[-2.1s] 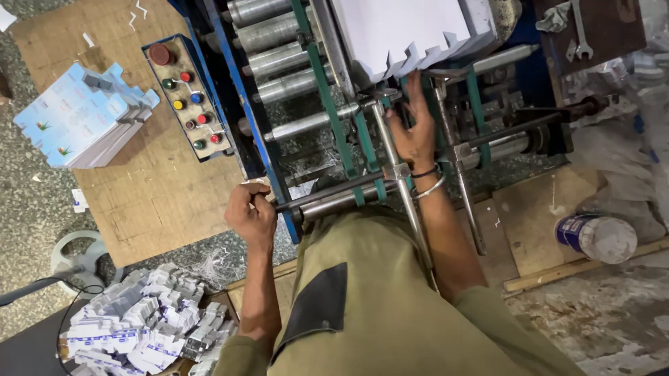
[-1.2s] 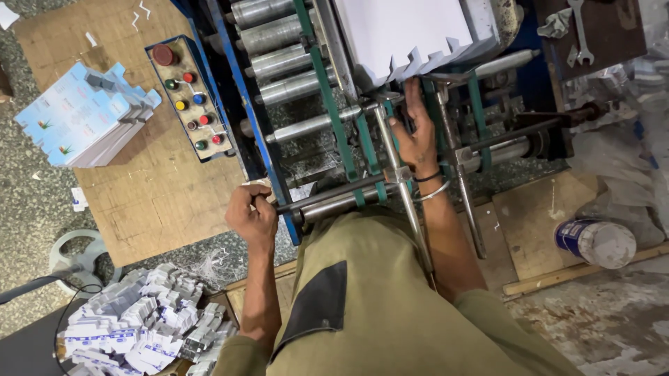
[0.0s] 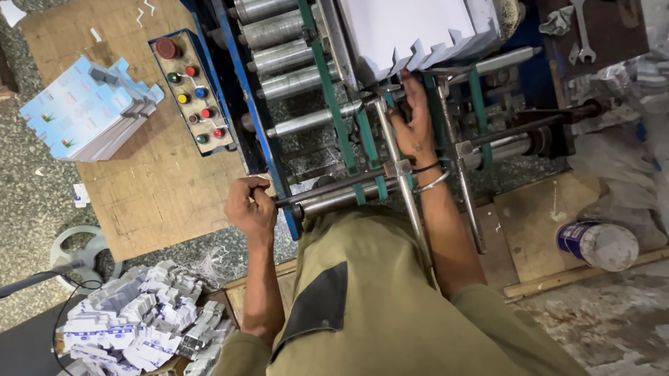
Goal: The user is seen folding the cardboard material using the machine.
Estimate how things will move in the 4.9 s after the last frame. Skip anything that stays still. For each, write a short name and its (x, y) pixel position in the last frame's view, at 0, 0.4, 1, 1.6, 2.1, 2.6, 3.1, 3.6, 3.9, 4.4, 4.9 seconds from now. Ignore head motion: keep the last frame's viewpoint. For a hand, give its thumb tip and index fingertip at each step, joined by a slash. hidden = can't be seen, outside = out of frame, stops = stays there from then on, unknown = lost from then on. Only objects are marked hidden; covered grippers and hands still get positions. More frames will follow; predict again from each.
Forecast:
thick stack of blue-and-white carton blanks: (88, 107) (88, 107) (88, 107) (88, 107) (88, 107) (88, 107) (88, 107) (88, 107) (88, 107) (118, 113) (135, 112)
thin stack of blue printed carton blanks: (106, 135) (106, 135) (106, 135) (106, 135) (106, 135) (106, 135) (106, 135) (106, 135) (106, 135) (124, 121) (142, 119)
left hand: (251, 188)/(261, 183) (250, 188)/(260, 183) (250, 188)/(261, 183) (250, 185)/(259, 180) (247, 176)/(256, 171) (247, 173)/(257, 166) (242, 177)/(249, 169) (168, 184)/(169, 179) (108, 161)/(101, 157) (108, 143)/(120, 148) (118, 140)/(126, 151)
right hand: (391, 112)/(407, 73) (394, 109)/(410, 80) (391, 117)/(402, 86) (392, 105)/(395, 91) (390, 102)/(389, 97) (394, 105)/(392, 101) (259, 192)/(254, 184) (127, 204)/(121, 196) (142, 159)/(130, 141) (161, 125)/(147, 82) (165, 85)/(189, 92)

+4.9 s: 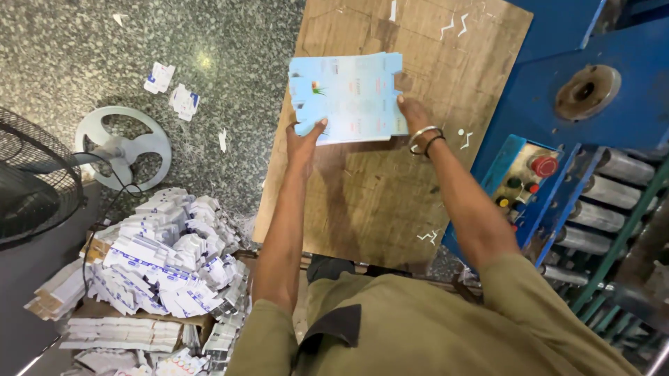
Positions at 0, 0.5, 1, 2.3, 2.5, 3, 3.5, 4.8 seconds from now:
thick stack of blue-and-white carton blanks: (347, 96) (350, 103) (353, 108) (372, 233) (373, 236) (375, 238) (375, 237) (380, 256)
thin stack of blue printed carton blanks: (348, 108) (352, 114) (354, 118) (370, 232) (371, 234) (373, 236) (373, 234) (369, 238)
left hand: (322, 122)/(300, 120) (321, 126)/(300, 126) (326, 127)/(303, 131) (348, 249)/(325, 239) (351, 254)/(341, 244) (345, 250)/(332, 247) (347, 250)/(333, 244) (350, 247)/(353, 251)
right hand: (400, 98)/(398, 107) (409, 94)/(398, 106) (414, 128)/(398, 112) (406, 256)/(409, 236) (407, 254)/(423, 241) (404, 269)/(414, 247) (404, 268)/(413, 245) (386, 278)/(374, 259)

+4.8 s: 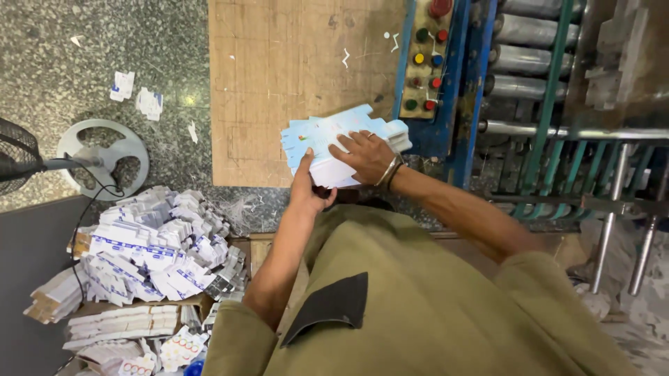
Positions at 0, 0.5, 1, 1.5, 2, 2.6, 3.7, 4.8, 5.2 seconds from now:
thick stack of blue-and-white carton blanks: (340, 148) (349, 147) (347, 147) (347, 147) (347, 149) (336, 132) (516, 75) (474, 90) (450, 80)
left hand: (309, 149)/(319, 160) (333, 172)/(301, 126) (326, 166)/(313, 130) (328, 167)/(312, 130) (327, 168)/(312, 132) (331, 152)/(275, 106) (495, 117)/(509, 47) (426, 129)/(425, 76) (439, 111)/(423, 88)
right hand: (353, 171)/(332, 148) (359, 166)/(342, 132) (354, 164)/(359, 119) (349, 167)/(359, 125) (342, 162)/(338, 131) (345, 161)/(364, 126) (527, 136)/(579, 96) (489, 136)/(550, 70) (461, 121)/(478, 82)

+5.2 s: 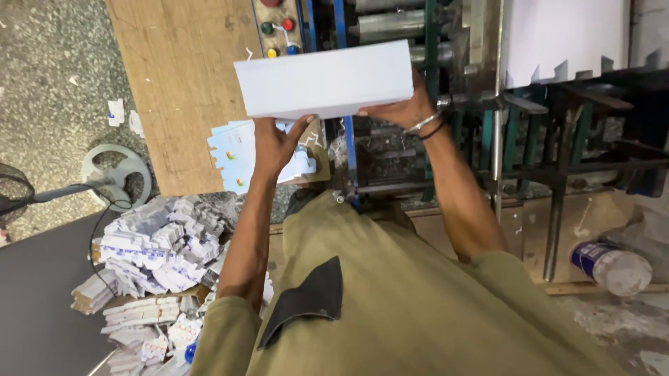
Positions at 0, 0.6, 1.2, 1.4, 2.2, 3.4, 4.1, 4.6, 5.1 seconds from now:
left hand: (310, 117)/(287, 98) (312, 120)/(289, 102) (322, 124)/(306, 103) (318, 123)/(306, 105) (319, 125)/(306, 105) (319, 121)/(304, 100) (323, 114)/(270, 58) (314, 120)/(292, 99) (316, 123)/(288, 96)
right hand: (360, 116)/(370, 71) (355, 113)/(387, 40) (363, 113)/(374, 81) (362, 112)/(374, 76) (414, 99)/(415, 84) (370, 125)/(412, 46) (359, 112)/(374, 59) (355, 115)/(370, 63) (355, 115)/(372, 72)

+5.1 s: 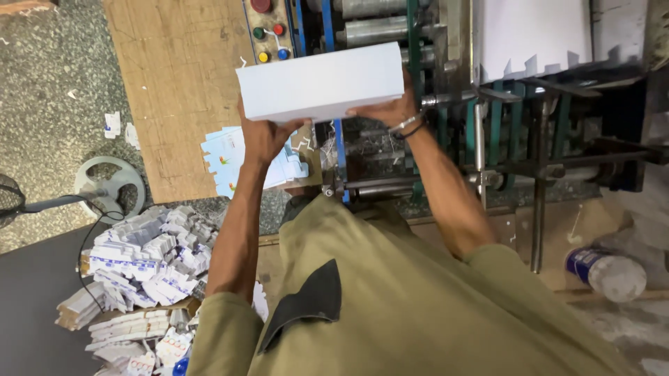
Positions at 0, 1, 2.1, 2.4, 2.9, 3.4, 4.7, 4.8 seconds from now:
thick stack of blue-and-white carton blanks: (321, 84) (421, 186) (552, 191) (548, 178) (571, 181) (626, 141) (574, 62) (575, 63)
left hand: (309, 121)/(282, 96) (372, 219)/(355, 144) (537, 216)/(509, 149) (561, 210)/(528, 136) (570, 185)/(604, 111) (438, 205)/(436, 169) (419, 198)/(418, 177) (419, 198)/(419, 176)
right hand: (348, 115)/(363, 75) (452, 236)/(450, 197) (559, 248)/(559, 222) (534, 245)/(541, 233) (565, 250)/(550, 215) (665, 192)/(633, 153) (642, 83)/(571, 80) (652, 90)/(577, 81)

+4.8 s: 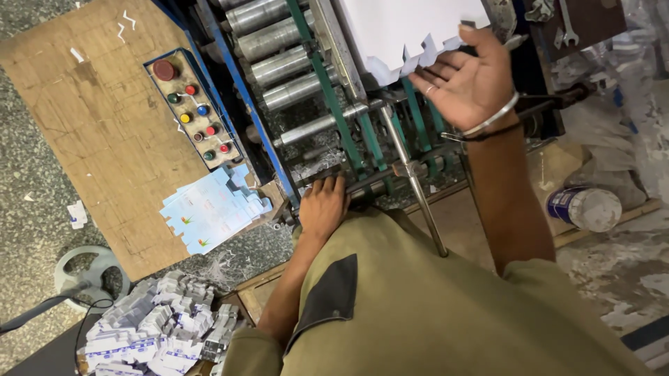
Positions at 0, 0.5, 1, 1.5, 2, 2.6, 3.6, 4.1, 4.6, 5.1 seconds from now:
right hand: (469, 36)/(430, 46) (452, 39)/(423, 44) (453, 79)/(431, 56) (436, 80)/(421, 63) (403, 85)/(417, 65) (410, 66)/(420, 62) (406, 96)/(417, 72) (410, 104)/(419, 70) (403, 110)/(412, 69) (411, 103)/(412, 74)

